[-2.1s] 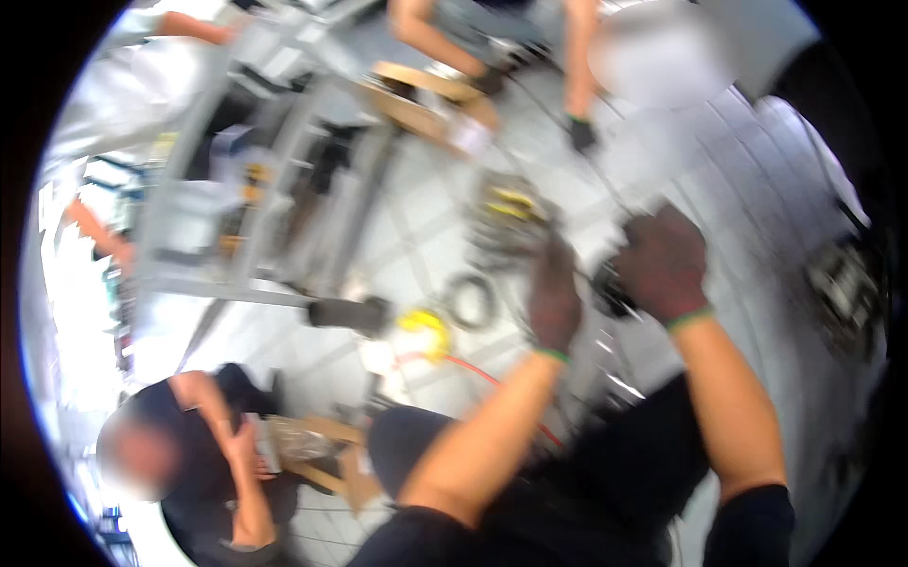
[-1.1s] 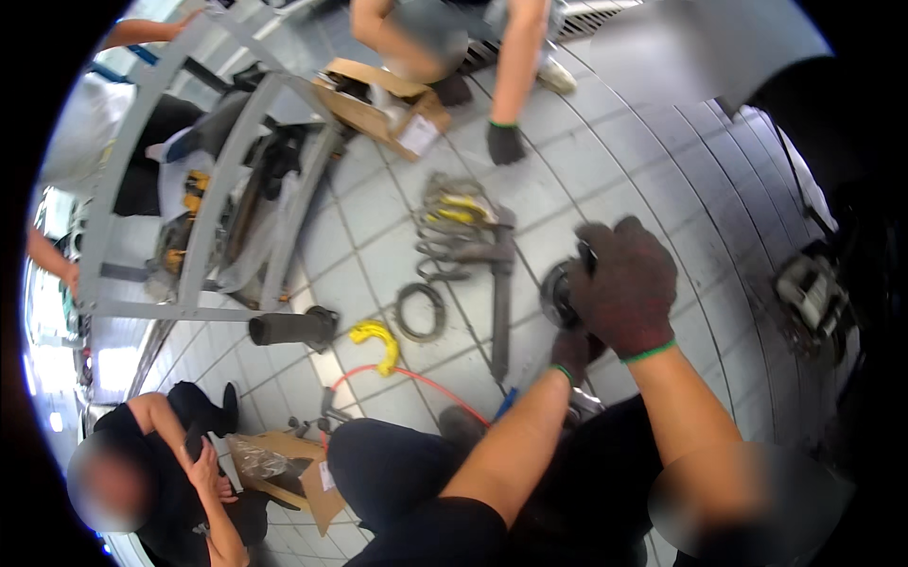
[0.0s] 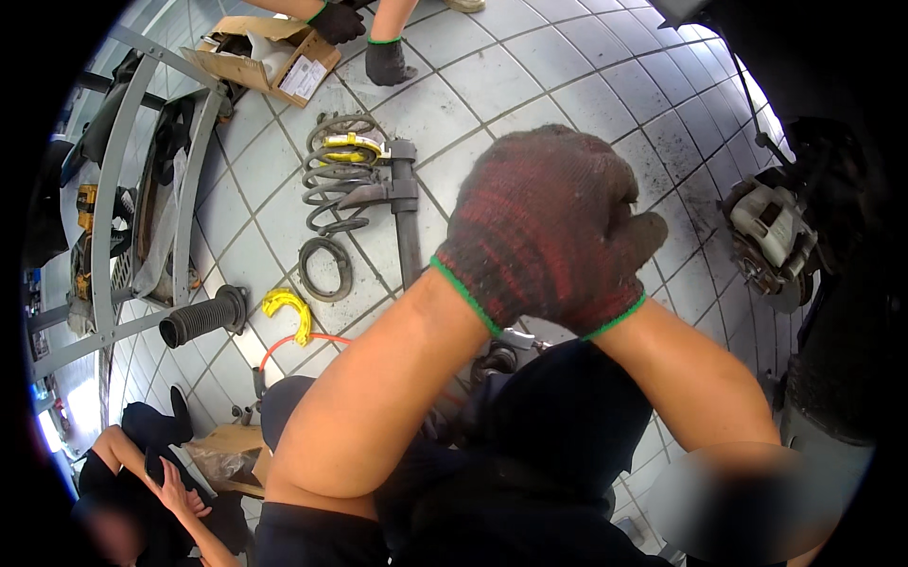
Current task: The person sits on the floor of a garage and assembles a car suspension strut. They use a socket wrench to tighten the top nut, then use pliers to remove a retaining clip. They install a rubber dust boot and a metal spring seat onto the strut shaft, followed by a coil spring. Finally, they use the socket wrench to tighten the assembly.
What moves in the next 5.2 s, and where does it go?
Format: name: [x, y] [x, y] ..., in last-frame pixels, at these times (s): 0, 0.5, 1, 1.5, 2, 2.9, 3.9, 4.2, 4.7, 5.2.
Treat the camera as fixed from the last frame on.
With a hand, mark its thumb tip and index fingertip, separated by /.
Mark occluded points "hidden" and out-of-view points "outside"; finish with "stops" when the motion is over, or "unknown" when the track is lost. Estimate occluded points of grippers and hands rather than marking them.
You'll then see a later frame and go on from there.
black suspension strut with chrome shaft: hidden hidden hidden [495, 264] [474, 255] [387, 383] [311, 353] [324, 367] [464, 280] [443, 244]
left hand: [629, 234]/[607, 202] [617, 213]/[602, 178] [629, 203]/[605, 164] [629, 166]/[605, 126] [267, 247]/[285, 213] [286, 270]/[376, 254] [216, 361]/[241, 389] [307, 346]/[308, 333] [529, 268]/[488, 241] [475, 203]/[453, 199]
right hand: [484, 204]/[498, 164] [463, 193]/[480, 153] [459, 188]/[480, 151] [459, 187]/[484, 152] [493, 178]/[517, 141] unknown

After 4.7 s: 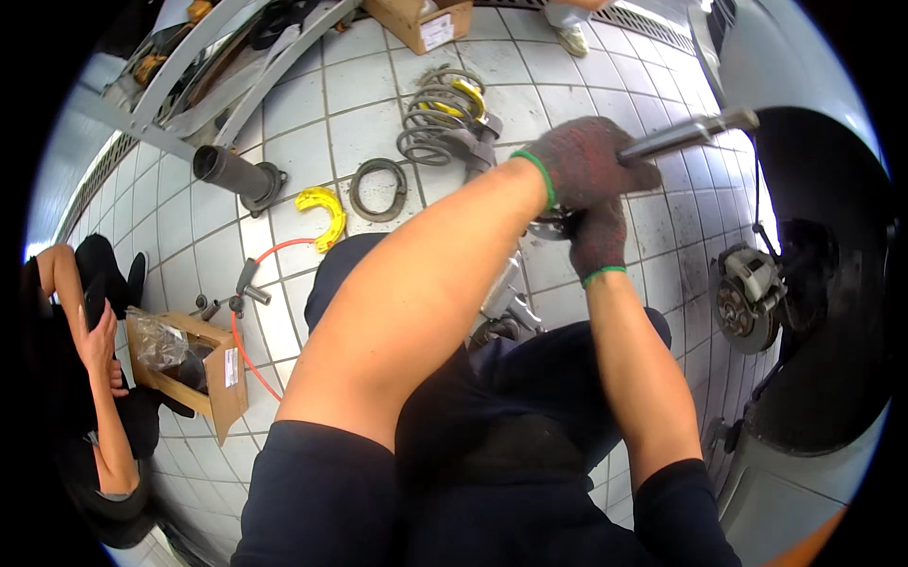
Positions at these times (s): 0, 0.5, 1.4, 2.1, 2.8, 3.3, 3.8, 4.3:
black suspension strut with chrome shaft: [565, 210] [537, 190] [538, 173] [572, 186] [547, 147] [546, 174] [540, 182] [513, 175]
dark rubber spring seat ring: [377, 190] [377, 190] [377, 190] [377, 190] [381, 203] [352, 96] [390, 135] [403, 39]
left hand: [654, 183]/[615, 173] [604, 155]/[575, 154] [570, 124]/[538, 87] [407, 150]/[389, 143] [400, 232]/[387, 213] [336, 141]/[336, 128] [362, 150]/[375, 143] [380, 75]/[385, 66]
right hand: [582, 185]/[580, 168] [541, 196]/[551, 175] [547, 93]/[545, 106] [632, 113]/[628, 136] [612, 109]/[598, 125] [553, 110]/[553, 116] [546, 129]/[563, 138] [494, 136]/[512, 136]

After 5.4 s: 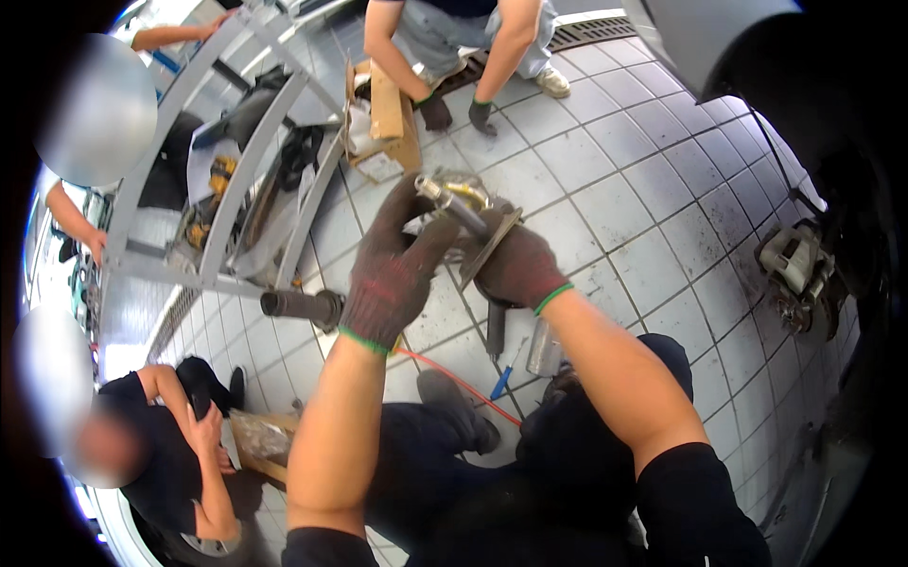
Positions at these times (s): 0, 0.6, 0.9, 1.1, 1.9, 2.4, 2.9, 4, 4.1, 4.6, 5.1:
black suspension strut with chrome shaft: [485, 241] [500, 285] [527, 298] [521, 303] [507, 260] [539, 253] [527, 259] [523, 258] [526, 256] [514, 264] [508, 266]
dark rubber spring seat ring: [480, 241] [490, 278] [518, 307] [513, 310] [447, 295] [488, 273] [481, 277] [489, 276] stops
left hand: [446, 221]/[421, 184] [483, 249]/[481, 232] [496, 260]/[500, 236] [485, 250]/[492, 229] [469, 226]/[462, 204] [497, 252]/[509, 235] [502, 249]/[504, 241] [502, 260]/[494, 258] [506, 258]/[498, 254] [494, 261]/[484, 254] [499, 269]/[503, 273]
right hand: [468, 247]/[474, 224] [516, 227]/[521, 231] [543, 240]/[542, 224] [539, 236]/[538, 209] [498, 229]/[503, 233] [552, 187]/[562, 211] [535, 196]/[548, 219] [523, 200]/[532, 222] [528, 199]/[537, 221] [501, 213]/[505, 230] [491, 236]/[501, 245]

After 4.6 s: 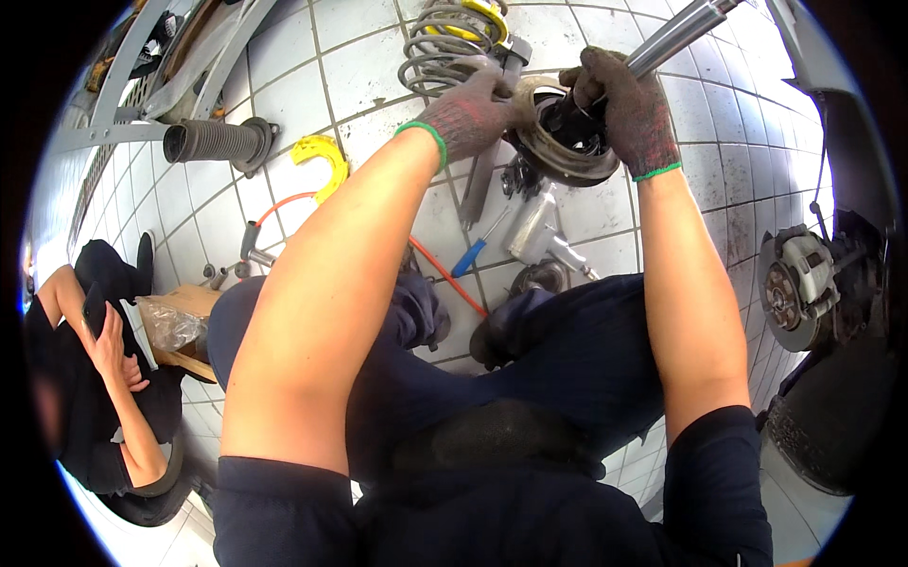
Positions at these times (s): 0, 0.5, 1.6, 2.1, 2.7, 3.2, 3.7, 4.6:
black suspension strut with chrome shaft: [570, 125] [561, 125] [492, 74] [437, 72] [479, 96] [428, 129] [448, 119] [479, 104]
dark rubber spring seat ring: [562, 132] [552, 138] [461, 75] [445, 49] [502, 9] [418, 70] [449, 68] [499, 80]
left hand: [529, 111]/[506, 98] [531, 123]/[526, 130] [407, 43]/[404, 43] [372, 57]/[376, 49] [407, 104]/outside [338, 128]/[364, 71] [366, 126]/[390, 87] [392, 198]/[409, 137]
right hand: [584, 52]/[569, 76] [555, 76]/[555, 93] [487, 163]/[501, 92] [370, 99]/[375, 52] [442, 97]/[434, 93] [402, 146]/[389, 160] [437, 161]/[410, 162] [438, 144]/[404, 84]

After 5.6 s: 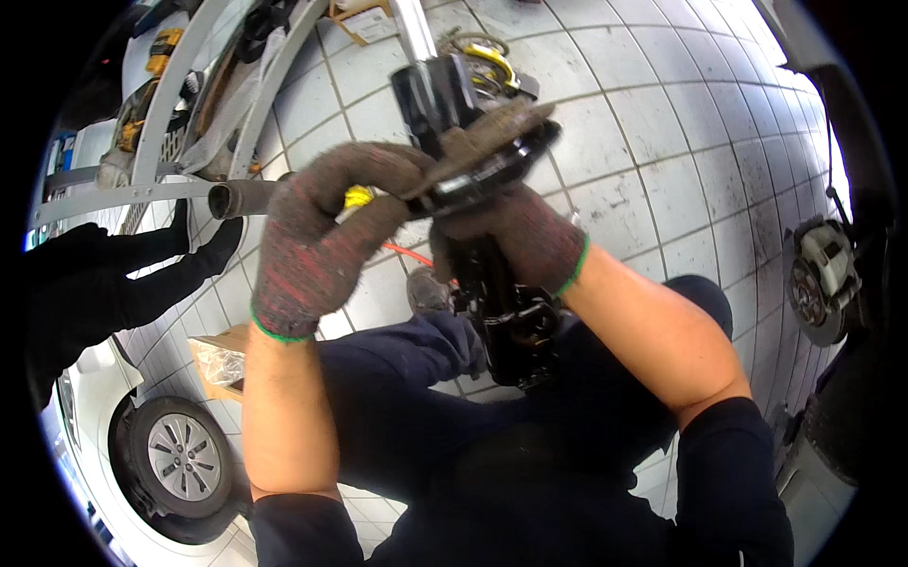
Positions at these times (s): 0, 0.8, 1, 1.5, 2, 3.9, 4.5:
black suspension strut with chrome shaft: [468, 191] [458, 219] [458, 208] [419, 215] [409, 208] [409, 194] [409, 194]
dark rubber spring seat ring: [480, 145] [467, 166] [471, 161] [411, 173] [401, 177] stops
left hand: [395, 212]/[410, 180] [407, 241]/[431, 145] [420, 240]/[436, 137] [392, 217]/[385, 185] [388, 198]/[385, 182] [389, 201]/[374, 188] unknown
right hand: [441, 229]/[427, 223] [434, 233]/[426, 243] [440, 231]/[415, 226] [404, 221]/[400, 242] [403, 221]/[408, 222] [566, 210]/[571, 175] [531, 102]/[543, 86]

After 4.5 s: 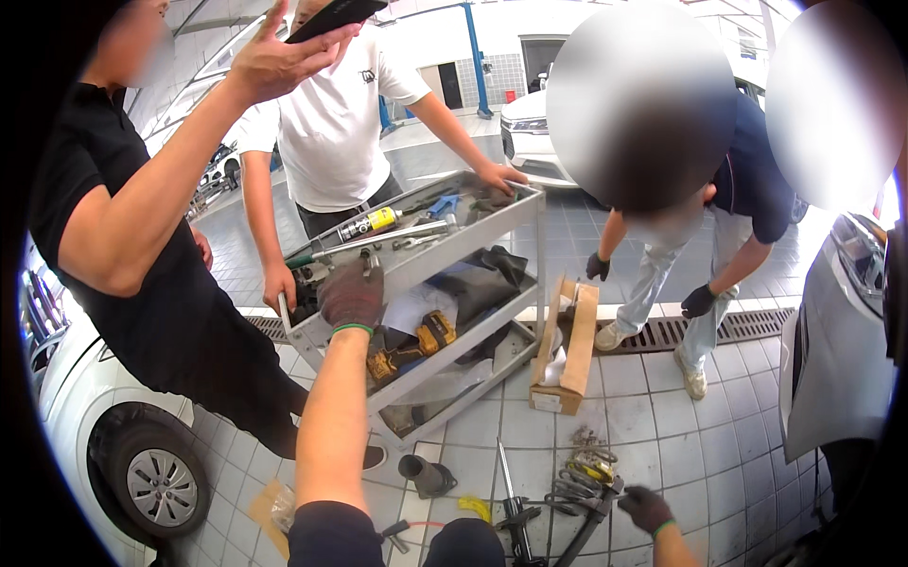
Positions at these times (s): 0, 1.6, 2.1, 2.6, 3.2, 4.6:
green-handled pliers: hidden hidden hidden outside outside [534, 545]
left hand: [381, 269]/[369, 272] [395, 313]/[391, 315] [389, 317]/[404, 298] [406, 378]/[416, 351] [503, 531]/[499, 512] [510, 524]/[508, 512]
right hand: [620, 504]/[629, 492] [428, 206]/[429, 208] unknown

